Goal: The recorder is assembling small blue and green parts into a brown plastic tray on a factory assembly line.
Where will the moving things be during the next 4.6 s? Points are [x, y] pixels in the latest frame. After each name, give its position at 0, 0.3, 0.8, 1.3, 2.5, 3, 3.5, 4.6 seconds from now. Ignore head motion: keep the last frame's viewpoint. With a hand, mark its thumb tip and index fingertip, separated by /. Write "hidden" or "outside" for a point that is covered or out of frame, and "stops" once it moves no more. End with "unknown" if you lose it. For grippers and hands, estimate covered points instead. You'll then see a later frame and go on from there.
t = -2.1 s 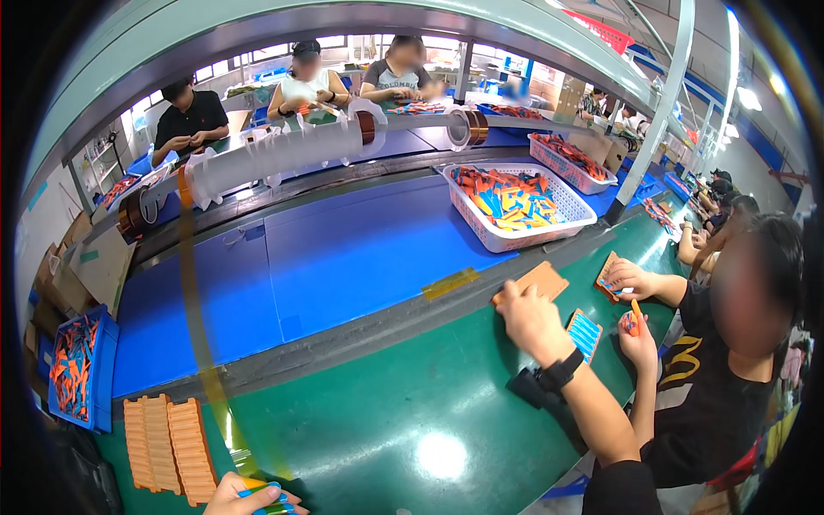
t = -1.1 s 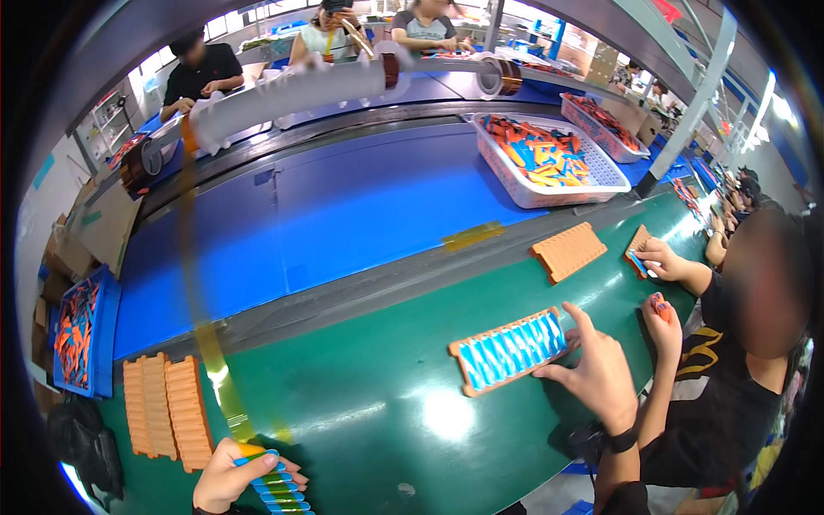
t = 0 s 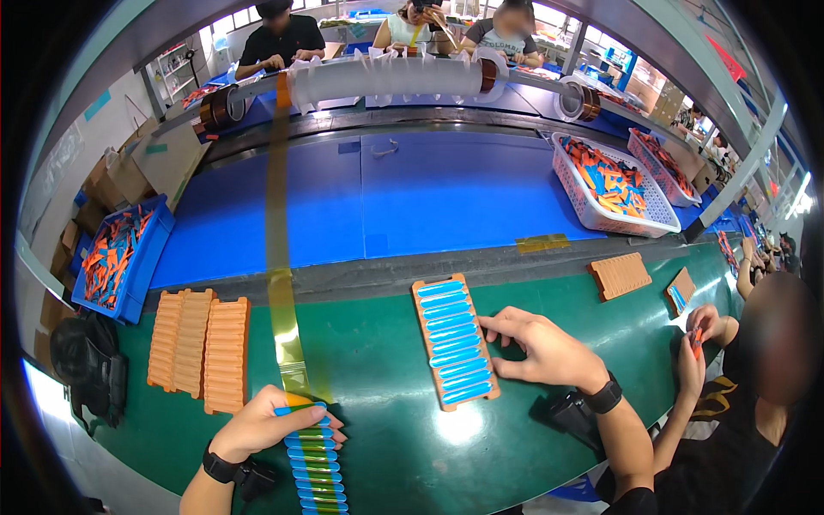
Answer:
yellow tape strip with blue parts: [313, 461] [313, 459] [314, 460] [313, 462] [304, 471] [251, 486] outside outside
brown grooved plastic tray: [455, 341] [446, 348] [447, 349] [445, 348] [362, 348] [348, 352] [360, 347] [317, 465]
left hand: [323, 414]/[332, 422] [324, 415]/[333, 423] [324, 418]/[334, 426] [320, 416]/[331, 425] [311, 417]/[317, 390] [244, 441]/[245, 441] outside outside
right hand: [495, 367]/[477, 322] [466, 362]/[471, 317] [483, 361]/[474, 324] [472, 400]/[470, 308] [407, 385]/[405, 275] [392, 365]/[377, 268] [401, 350]/[375, 264] [372, 465]/[320, 396]

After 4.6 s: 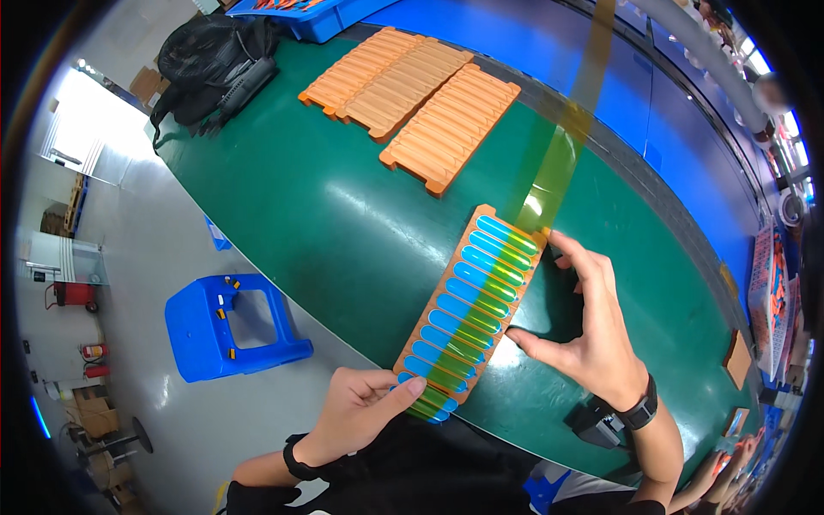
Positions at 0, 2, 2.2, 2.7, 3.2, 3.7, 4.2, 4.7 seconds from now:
yellow tape strip with blue parts: [427, 400] [432, 312] [370, 268] [373, 217] [391, 174] [466, 221] [501, 238] [484, 235]
brown grooved plastic tray: [471, 306] [500, 315] [501, 330] [525, 267] [704, 327] [715, 335] stops
left hand: [416, 383]/[431, 384] [377, 358]/[387, 360] [261, 287]/[288, 273] [248, 234]/[284, 233] [275, 264]/[346, 255] [442, 283]/[468, 241] [535, 273]/[510, 253] [496, 273]/[495, 269]
right hand: [520, 344]/[554, 237] [553, 269]/[522, 236] [525, 305]/[517, 285] [459, 312]/[455, 286] [678, 335]/[702, 294] [697, 341]/[718, 305] [632, 305]/[641, 258] [624, 293]/[622, 256]

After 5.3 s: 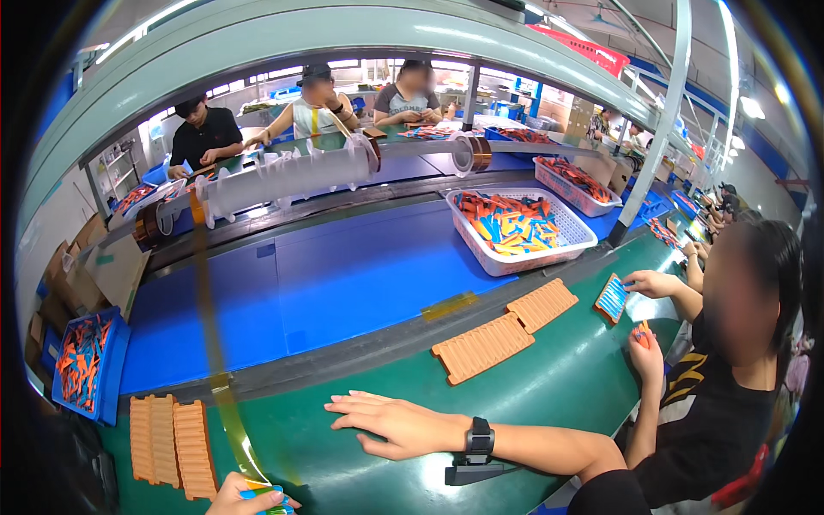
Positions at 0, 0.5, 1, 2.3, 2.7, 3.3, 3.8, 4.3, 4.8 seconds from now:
yellow tape strip with blue parts: [268, 501] [271, 502] [270, 502] [248, 480] [253, 480] [253, 480] [253, 481] stops
left hand: [281, 495]/[286, 499] [264, 488]/[268, 496] [270, 487]/[262, 505] [260, 487]/[261, 481] [274, 494]/[277, 492] [273, 489]/[284, 490] [273, 488]/[285, 499] [271, 495]/[276, 503] [268, 498]/[277, 494]

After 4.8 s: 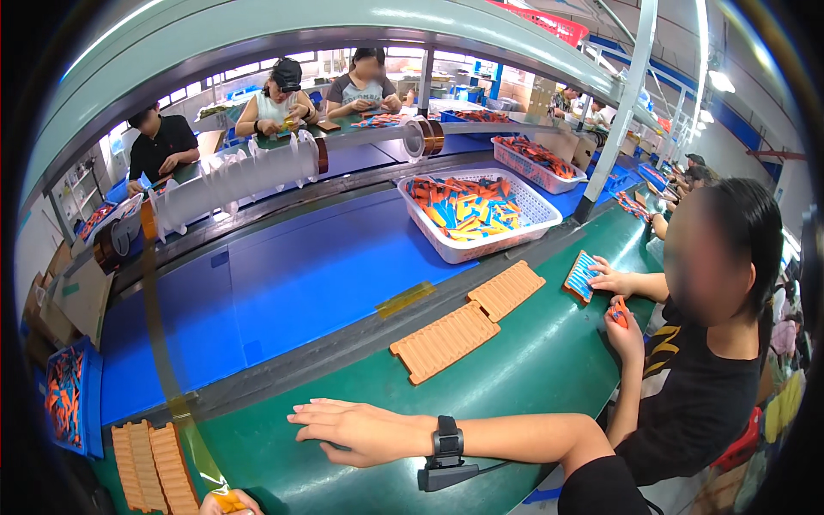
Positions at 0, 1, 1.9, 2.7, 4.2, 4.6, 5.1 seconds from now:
yellow tape strip with blue parts: [232, 505] [235, 507] outside outside outside stops
brown grooved plastic tray: [582, 276] [582, 276] [582, 276] [582, 276] [349, 399] [315, 431] [298, 444]
right hand: [329, 447]/[306, 437] [329, 446]/[304, 435] [330, 444]/[309, 434] [361, 458]/[341, 449] [416, 430]/[389, 381] [356, 497]/[336, 475] outside

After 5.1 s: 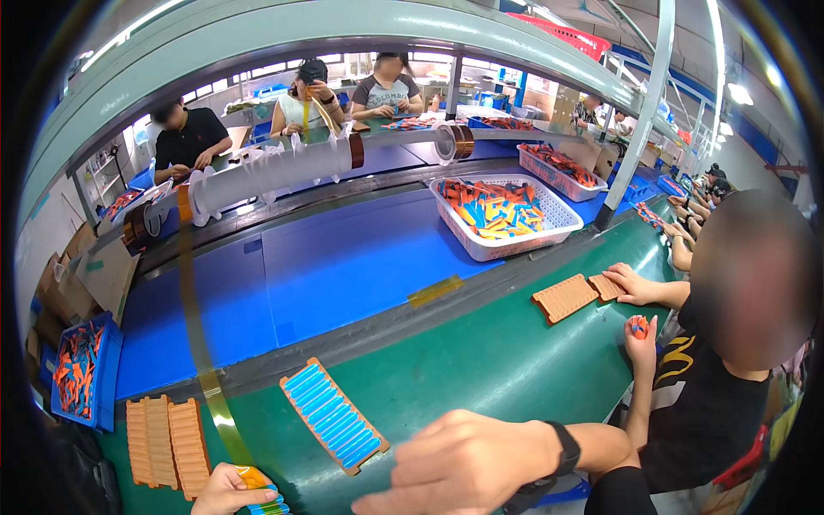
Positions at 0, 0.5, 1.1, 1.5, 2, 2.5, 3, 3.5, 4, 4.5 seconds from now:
yellow tape strip with blue parts: [265, 501] [266, 497] [263, 490] [242, 483] [220, 502] hidden hidden hidden hidden hidden
brown grooved plastic tray: [333, 416] [333, 416] [291, 445] [291, 444] [289, 445] [291, 445] [275, 460] [264, 480] stops
left hand: [274, 493]/[272, 492] [274, 494]/[272, 494] [275, 495]/[275, 491] [264, 494]/[269, 495] [227, 502]/[238, 500] outside outside outside outside outside
right hand: [407, 509]/[397, 496] [364, 410]/[346, 382] [330, 445]/[282, 377] [325, 444]/[284, 376] [322, 445]/[283, 375] [322, 446]/[284, 378] [305, 459]/[259, 392] [293, 472]/[250, 421] [290, 465]/[253, 412] [318, 435]/[298, 416]

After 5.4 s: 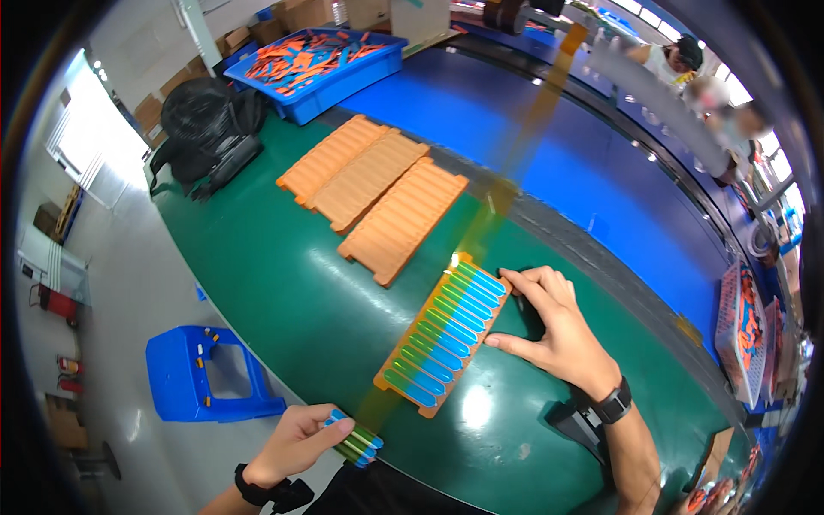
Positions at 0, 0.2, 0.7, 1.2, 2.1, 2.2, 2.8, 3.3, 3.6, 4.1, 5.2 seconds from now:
yellow tape strip with blue parts: [353, 438] [356, 439] [358, 441] [370, 429] [392, 380] [393, 380] [393, 374] [386, 366] [385, 324] [391, 294] [337, 243]
brown grooved plastic tray: [443, 335] [422, 348] [412, 350] [412, 350] [412, 350] [412, 350] [412, 350] [412, 350] [412, 350] [412, 350] [447, 312]
left hand: [347, 422]/[362, 426] [350, 425]/[367, 429] [358, 423]/[371, 425] [361, 416]/[374, 424] [358, 417]/[370, 417] [358, 415]/[370, 417] [356, 412]/[369, 417] [329, 408]/[335, 407] [287, 371]/[304, 358] [284, 336]/[289, 322] [272, 319]/[269, 286]
right hand: [493, 342]/[507, 274] [476, 350]/[486, 285] [455, 384]/[451, 369] [434, 374]/[440, 371] [487, 336]/[461, 307] [487, 337]/[459, 308] [467, 365]/[430, 341] [474, 343]/[437, 307] [460, 330]/[425, 305] [456, 308]/[421, 277] [462, 317]/[459, 280]

